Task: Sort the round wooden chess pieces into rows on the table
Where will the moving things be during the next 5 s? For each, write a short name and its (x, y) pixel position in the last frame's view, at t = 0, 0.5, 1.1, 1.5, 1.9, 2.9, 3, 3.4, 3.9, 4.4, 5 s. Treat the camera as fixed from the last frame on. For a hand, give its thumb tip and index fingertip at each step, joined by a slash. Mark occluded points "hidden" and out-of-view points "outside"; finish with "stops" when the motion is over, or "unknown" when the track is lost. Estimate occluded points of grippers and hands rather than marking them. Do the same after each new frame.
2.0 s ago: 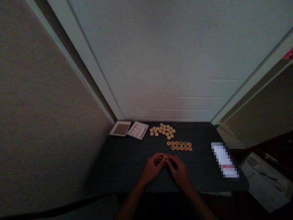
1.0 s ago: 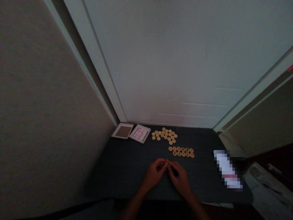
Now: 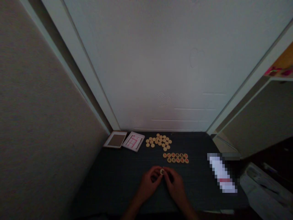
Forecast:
round wooden chess piece: (162, 172) (164, 172) (164, 162) (165, 162) stops
round wooden chess piece: (152, 145) (152, 145) (152, 145) (152, 145) (152, 145) (152, 145) (152, 145) (152, 145) (153, 148) (157, 165) (161, 175)
left hand: (163, 175)/(163, 170) (164, 175)/(165, 170) (164, 165)/(164, 162) (165, 165)/(164, 158) (166, 164)/(165, 155) (166, 163)/(166, 154) (166, 163)/(166, 154) (167, 163)/(165, 153) (156, 155)/(157, 151) (159, 169)/(160, 164) (163, 178)/(162, 174)
right hand: (165, 173)/(162, 169) (167, 172)/(164, 169) (191, 165)/(189, 161) (187, 160)/(186, 155) (186, 161)/(185, 155) (188, 163)/(186, 155) (188, 163)/(186, 155) (188, 162)/(187, 155) (191, 162)/(190, 157) (174, 174)/(170, 168) (167, 180)/(161, 175)

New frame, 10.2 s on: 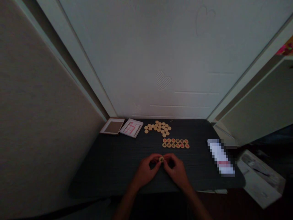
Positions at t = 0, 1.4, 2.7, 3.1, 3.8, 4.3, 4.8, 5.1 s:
round wooden chess piece: (162, 159) (161, 158) (162, 156) (161, 144) (160, 140) stops
left hand: (161, 162)/(163, 158) (162, 161)/(162, 157) (162, 159)/(163, 155) (161, 144)/(162, 143) (162, 148)/(164, 138) stops
right hand: (163, 161)/(162, 159) (165, 160)/(163, 159) (163, 161)/(162, 155) (166, 158)/(164, 153) (186, 150)/(187, 144) (187, 149)/(188, 143) (184, 149)/(187, 143) (185, 149)/(187, 142)

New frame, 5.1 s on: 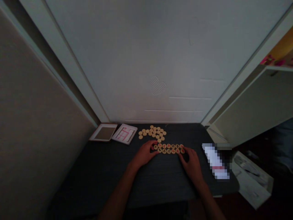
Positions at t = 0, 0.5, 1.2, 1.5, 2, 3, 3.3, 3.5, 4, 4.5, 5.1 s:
round wooden chess piece: (164, 133) (164, 133) (164, 133) (164, 133) (164, 156) (157, 167) (156, 166) (155, 167) (152, 164) (153, 165) (155, 167)
left hand: (158, 153)/(158, 143) (159, 154)/(160, 143) (155, 150)/(157, 143) (154, 147)/(155, 142) (155, 161)/(158, 157) (156, 169)/(157, 167) (157, 170)/(157, 167) (156, 170)/(156, 168) (152, 166)/(153, 162) (154, 168)/(156, 161) (155, 168)/(156, 167)
right hand: (180, 155)/(182, 148) (177, 156)/(176, 146) (166, 135)/(163, 134) (166, 134)/(164, 134) (166, 157)/(161, 154) (159, 169)/(154, 165) (159, 172)/(154, 164) (159, 173)/(153, 165) (157, 172)/(154, 165) (159, 170)/(156, 165) (157, 171)/(155, 167)

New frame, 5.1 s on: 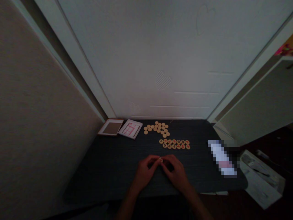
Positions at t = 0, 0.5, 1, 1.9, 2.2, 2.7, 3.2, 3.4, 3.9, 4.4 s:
round wooden chess piece: (161, 160) (160, 161) (160, 163) (161, 163) (160, 161) (160, 147) stops
left hand: (160, 161)/(161, 160) (159, 160)/(161, 159) (160, 161)/(160, 161) (160, 162)/(159, 161) (161, 161)/(162, 160) (160, 147)/(160, 147) (161, 149)/(161, 141) (161, 148)/(163, 139) (163, 148)/(165, 139) (162, 149)/(166, 141)
right hand: (163, 164)/(161, 160) (161, 166)/(160, 160) (161, 168)/(159, 161) (161, 168)/(159, 162) (161, 166)/(160, 159) (165, 161)/(163, 155) (172, 159)/(169, 155) (173, 159)/(170, 156) (169, 148)/(166, 142) (168, 147)/(164, 143)

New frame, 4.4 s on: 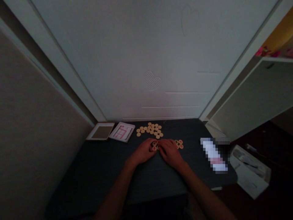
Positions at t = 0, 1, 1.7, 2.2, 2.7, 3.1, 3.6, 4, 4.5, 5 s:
round wooden chess piece: (139, 134) (139, 134) (139, 134) (139, 135) (142, 146) (147, 158) (151, 167) (152, 165) stops
left hand: (156, 151)/(159, 143) (158, 151)/(160, 143) (157, 151)/(157, 140) (144, 143)/(145, 137) (141, 151)/(143, 146) (146, 162)/(149, 159) (152, 170)/(154, 164) (151, 171)/(153, 164) (151, 168)/(153, 163) (153, 165)/(154, 164)
right hand: (161, 149)/(157, 145) (166, 148)/(161, 145) (167, 148)/(163, 145) (166, 151)/(162, 149) (159, 166)/(154, 164) (157, 169)/(152, 163) (156, 172)/(149, 167) (156, 173)/(148, 167) (155, 170)/(150, 164) (156, 169)/(152, 165)

